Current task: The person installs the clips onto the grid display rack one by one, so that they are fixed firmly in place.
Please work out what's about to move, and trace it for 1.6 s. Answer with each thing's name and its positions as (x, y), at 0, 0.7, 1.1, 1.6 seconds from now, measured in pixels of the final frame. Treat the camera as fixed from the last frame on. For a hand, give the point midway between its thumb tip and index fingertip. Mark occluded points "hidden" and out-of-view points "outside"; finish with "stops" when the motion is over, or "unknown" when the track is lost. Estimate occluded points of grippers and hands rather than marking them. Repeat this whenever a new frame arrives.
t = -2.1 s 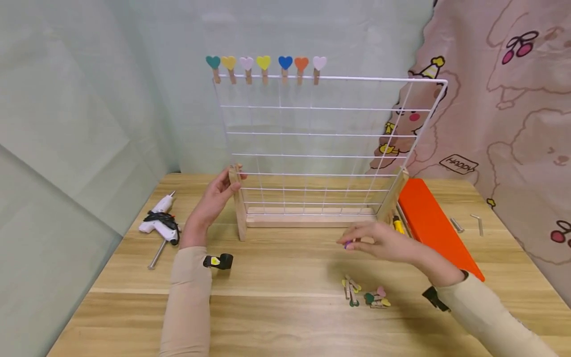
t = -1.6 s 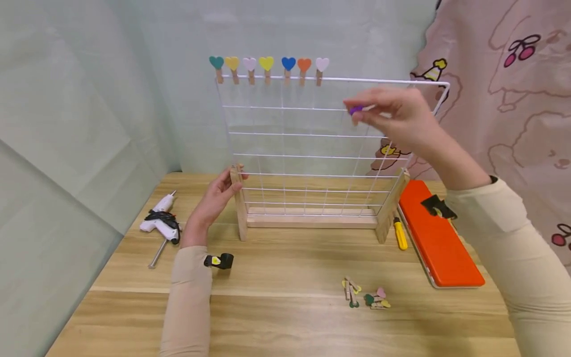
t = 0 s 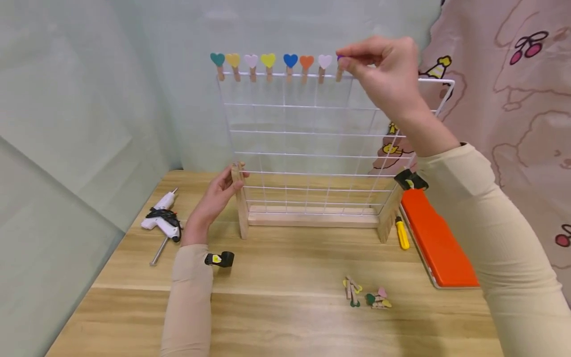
right hand: (330, 55) (329, 56) (329, 58) (343, 48)

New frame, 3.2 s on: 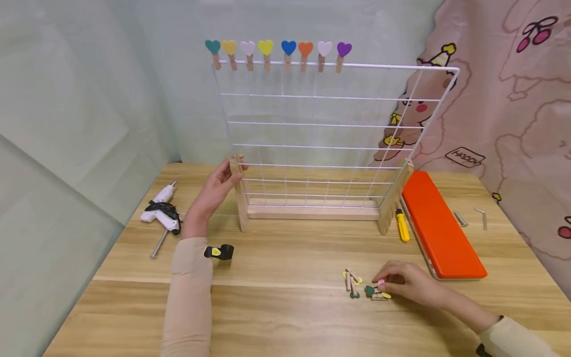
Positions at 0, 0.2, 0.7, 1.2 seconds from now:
pink heart clip: (381, 285) (382, 285) (377, 278) (371, 204)
right hand: (368, 286) (370, 286) (372, 279) (366, 206)

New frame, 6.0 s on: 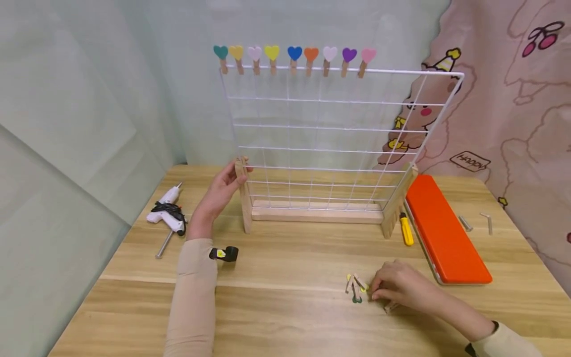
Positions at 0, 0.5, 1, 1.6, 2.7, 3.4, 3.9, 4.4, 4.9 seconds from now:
dark green heart clip: (375, 295) (378, 288) (382, 281) (377, 201) (385, 60) stops
right hand: (364, 298) (366, 293) (368, 285) (366, 203) (377, 48) (376, 57) (376, 54) (385, 52) (366, 205)

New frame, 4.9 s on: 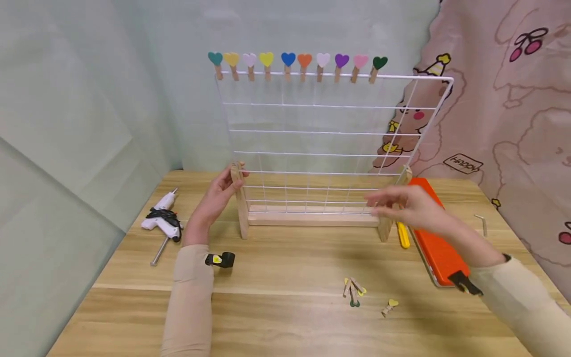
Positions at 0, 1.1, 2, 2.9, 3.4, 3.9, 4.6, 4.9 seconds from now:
pale yellow heart clip: (390, 307) (389, 307) (392, 310) (386, 173) (397, 57) (402, 59) (393, 70) (392, 70)
right hand: (362, 207) (381, 309) (386, 312) (378, 175) (394, 47) (400, 48) (388, 61) (388, 60)

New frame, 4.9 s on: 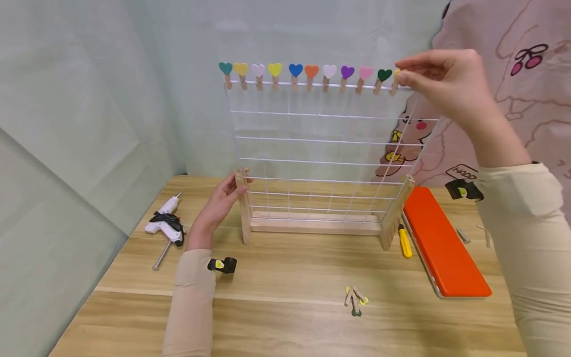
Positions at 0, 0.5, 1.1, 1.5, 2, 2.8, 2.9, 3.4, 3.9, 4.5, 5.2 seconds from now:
bright yellow heart clip: (361, 297) (361, 297) (361, 297) (360, 293) (357, 292) (368, 254) (377, 239) (427, 107) (428, 73) (411, 82) (411, 80)
right hand: (392, 72) (397, 109) (347, 280) (348, 297) (349, 297) (362, 258) (367, 243) (429, 103) (427, 64) (413, 74) (405, 73)

